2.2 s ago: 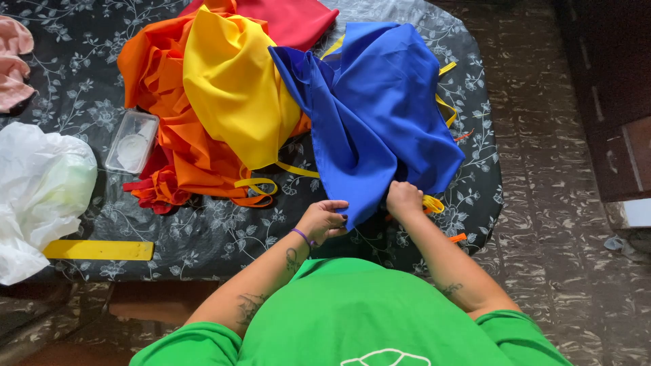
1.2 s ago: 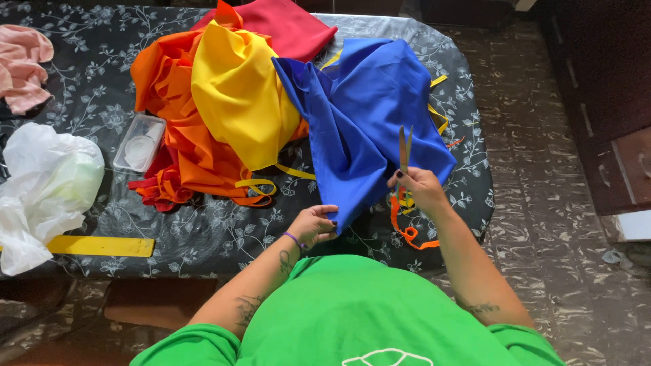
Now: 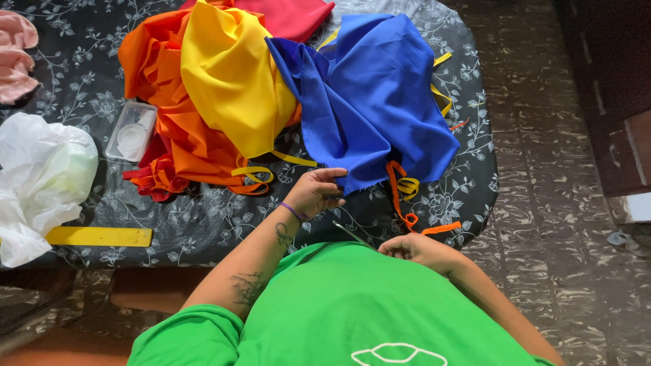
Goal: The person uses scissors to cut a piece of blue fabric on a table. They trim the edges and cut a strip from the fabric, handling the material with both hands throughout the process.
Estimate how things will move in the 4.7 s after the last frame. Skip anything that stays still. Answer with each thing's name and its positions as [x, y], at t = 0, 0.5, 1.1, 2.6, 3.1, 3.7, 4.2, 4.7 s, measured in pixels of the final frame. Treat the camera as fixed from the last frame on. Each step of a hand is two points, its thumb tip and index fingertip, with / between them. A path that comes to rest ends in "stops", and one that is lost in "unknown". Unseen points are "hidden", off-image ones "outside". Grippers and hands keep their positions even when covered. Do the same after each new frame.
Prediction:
blue fabric: [364, 100] [365, 97] [369, 94] [367, 120] [368, 121] [368, 123] stops
metal scissors: [361, 240] [384, 215] [373, 215] [365, 233] stops
left hand: [340, 192]/[345, 173] [342, 181]/[345, 159] [352, 193]/[353, 161] [346, 213]/[339, 181] [346, 213]/[339, 181] [346, 211]/[339, 184] [342, 214]/[331, 185] [343, 216]/[330, 186]
right hand: [390, 271]/[377, 257] [385, 254]/[379, 233] [368, 248]/[368, 234] [364, 261]/[365, 251] [364, 259]/[365, 250] [365, 259]/[368, 251] [366, 254]/[369, 253] [375, 252]/[374, 256]

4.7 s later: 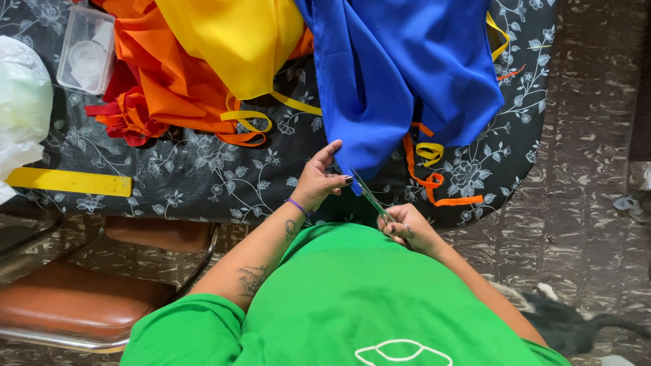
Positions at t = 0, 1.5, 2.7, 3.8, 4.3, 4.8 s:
metal scissors: [374, 202] [364, 195] [355, 187] [349, 182] stops
left hand: [351, 181]/[339, 143] [349, 178]/[337, 144] [346, 182]/[331, 152] [345, 189]/[331, 158] [321, 162]/[320, 157] [331, 146]/[326, 123]
right hand: [383, 227]/[380, 228] [358, 222]/[363, 221] [349, 205]/[354, 206] [343, 199]/[348, 199] [348, 198]/[351, 199] [346, 194]/[350, 196]

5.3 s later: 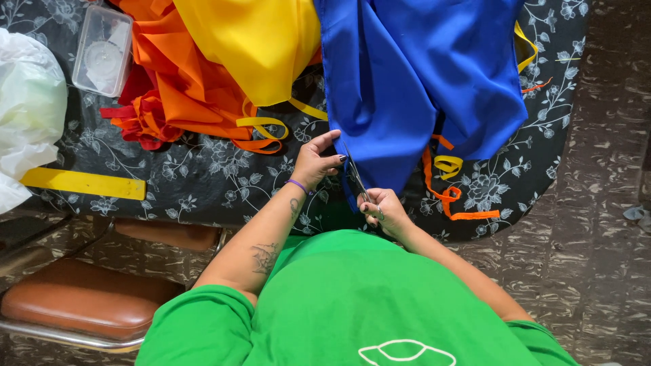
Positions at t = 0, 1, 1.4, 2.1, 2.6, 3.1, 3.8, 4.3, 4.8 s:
blue fabric: [412, 79] [413, 81] [412, 79] [414, 75] [413, 74] [411, 73] [415, 56] [415, 58] [422, 73]
metal scissors: [362, 186] [361, 187] [361, 190] [356, 178] [358, 181] [377, 205] [524, 99] [513, 109] [444, 92]
left hand: [346, 159]/[339, 133] [348, 162]/[339, 136] [346, 163]/[335, 132] [347, 171]/[332, 133] [348, 173]/[331, 134] [334, 159]/[333, 142] [337, 117]/[331, 100] [308, 124]/[313, 98] [310, 99]/[315, 74]
right hand: [356, 205]/[360, 204] [353, 209]/[358, 206] [351, 211]/[357, 209] [353, 199]/[356, 199] [351, 205]/[356, 203] [376, 233]/[380, 227] [514, 128]/[515, 124] [483, 140]/[506, 137] [434, 120]/[444, 116]

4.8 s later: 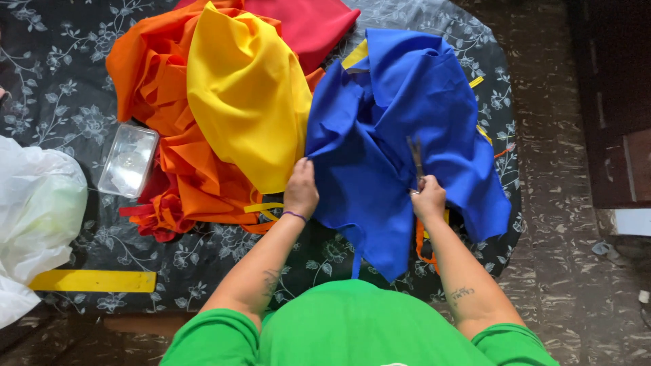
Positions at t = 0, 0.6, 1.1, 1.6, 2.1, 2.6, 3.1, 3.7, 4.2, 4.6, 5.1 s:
blue fabric: [397, 150] [398, 157] [403, 141] [418, 140] [418, 140] [418, 140] [416, 144] [418, 148] [425, 147] stops
metal scissors: [418, 166] [446, 113] [502, 91] [430, 167] [348, 244] [407, 257] [390, 253] [375, 244] [369, 241] stops
left hand: [308, 180]/[310, 160] [312, 190]/[312, 173] [325, 159]/[325, 127] [310, 184]/[304, 156] [305, 254]/[308, 241] [342, 248]/[340, 236] [357, 233]/[358, 238] stops
right hand: [413, 189]/[421, 185] [415, 135]/[446, 129] [475, 110]/[488, 109] [416, 195]/[429, 187] [361, 266]/[363, 255] [408, 280]/[409, 275] [399, 273]/[397, 272] [379, 263]/[378, 262] stops

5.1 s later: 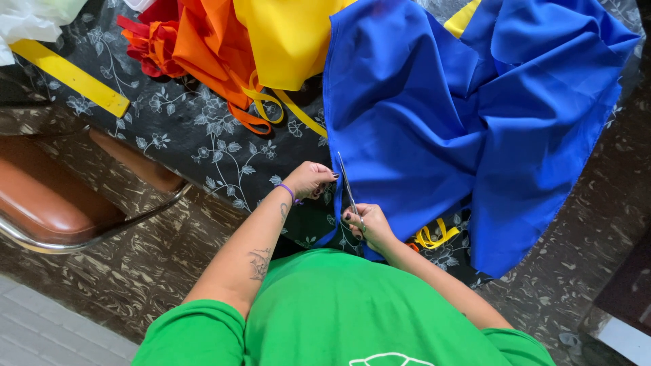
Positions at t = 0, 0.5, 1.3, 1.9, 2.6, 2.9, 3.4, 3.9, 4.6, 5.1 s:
metal scissors: [349, 190] [344, 178] [344, 177] [341, 164] [341, 163] [343, 156] [343, 156] [343, 156] [347, 148] [346, 148]
left hand: [335, 176]/[334, 177] [336, 177]/[336, 176] [336, 177]/[334, 176] [334, 180]/[333, 180] [334, 180]/[333, 181] [332, 192]/[333, 192] [338, 198]/[337, 197] [338, 202]/[337, 200] [345, 215]/[342, 213] [345, 217]/[345, 215]
right hand: [340, 213]/[345, 217] [336, 195]/[339, 202] [335, 198]/[339, 202] [334, 179]/[339, 190] [330, 183]/[338, 189] [334, 176]/[340, 184] [330, 175]/[340, 185] [329, 176]/[339, 186] [335, 165]/[345, 177] [335, 167]/[345, 178]

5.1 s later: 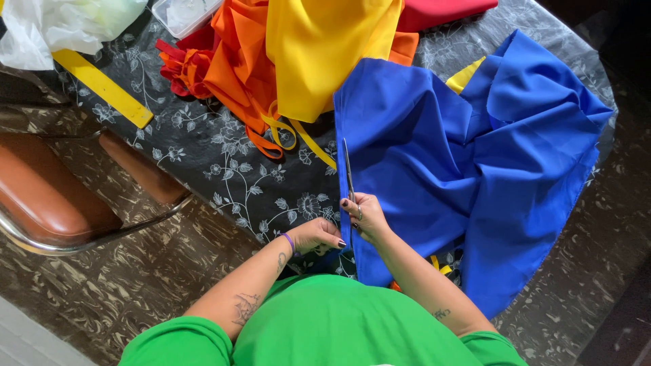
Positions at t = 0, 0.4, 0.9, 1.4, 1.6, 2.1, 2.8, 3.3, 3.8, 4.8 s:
blue fabric: [468, 173] [468, 173] [465, 172] [464, 175] [463, 175] [455, 167] [449, 156] [447, 157] [448, 157] [443, 157]
metal scissors: [350, 181] [352, 173] [352, 177] [352, 175] [351, 177] [350, 173] [345, 167] [346, 170] [346, 176] [341, 168]
left hand: [342, 247]/[342, 245] [345, 255]/[345, 251] [346, 258]/[347, 255] [352, 269]/[350, 264] [340, 231]/[339, 223] [336, 141]/[335, 125] [331, 143]/[329, 112] [325, 149]/[323, 112] [324, 151]/[321, 112] [322, 158]/[322, 119]
right hand: [338, 198]/[346, 209] [342, 189]/[349, 199] [342, 194]/[348, 201] [344, 189]/[350, 198] [348, 193]/[352, 201] [346, 192]/[349, 201] [344, 189]/[339, 194] [343, 196]/[340, 198] [341, 204]/[347, 207] [339, 196]/[339, 199]

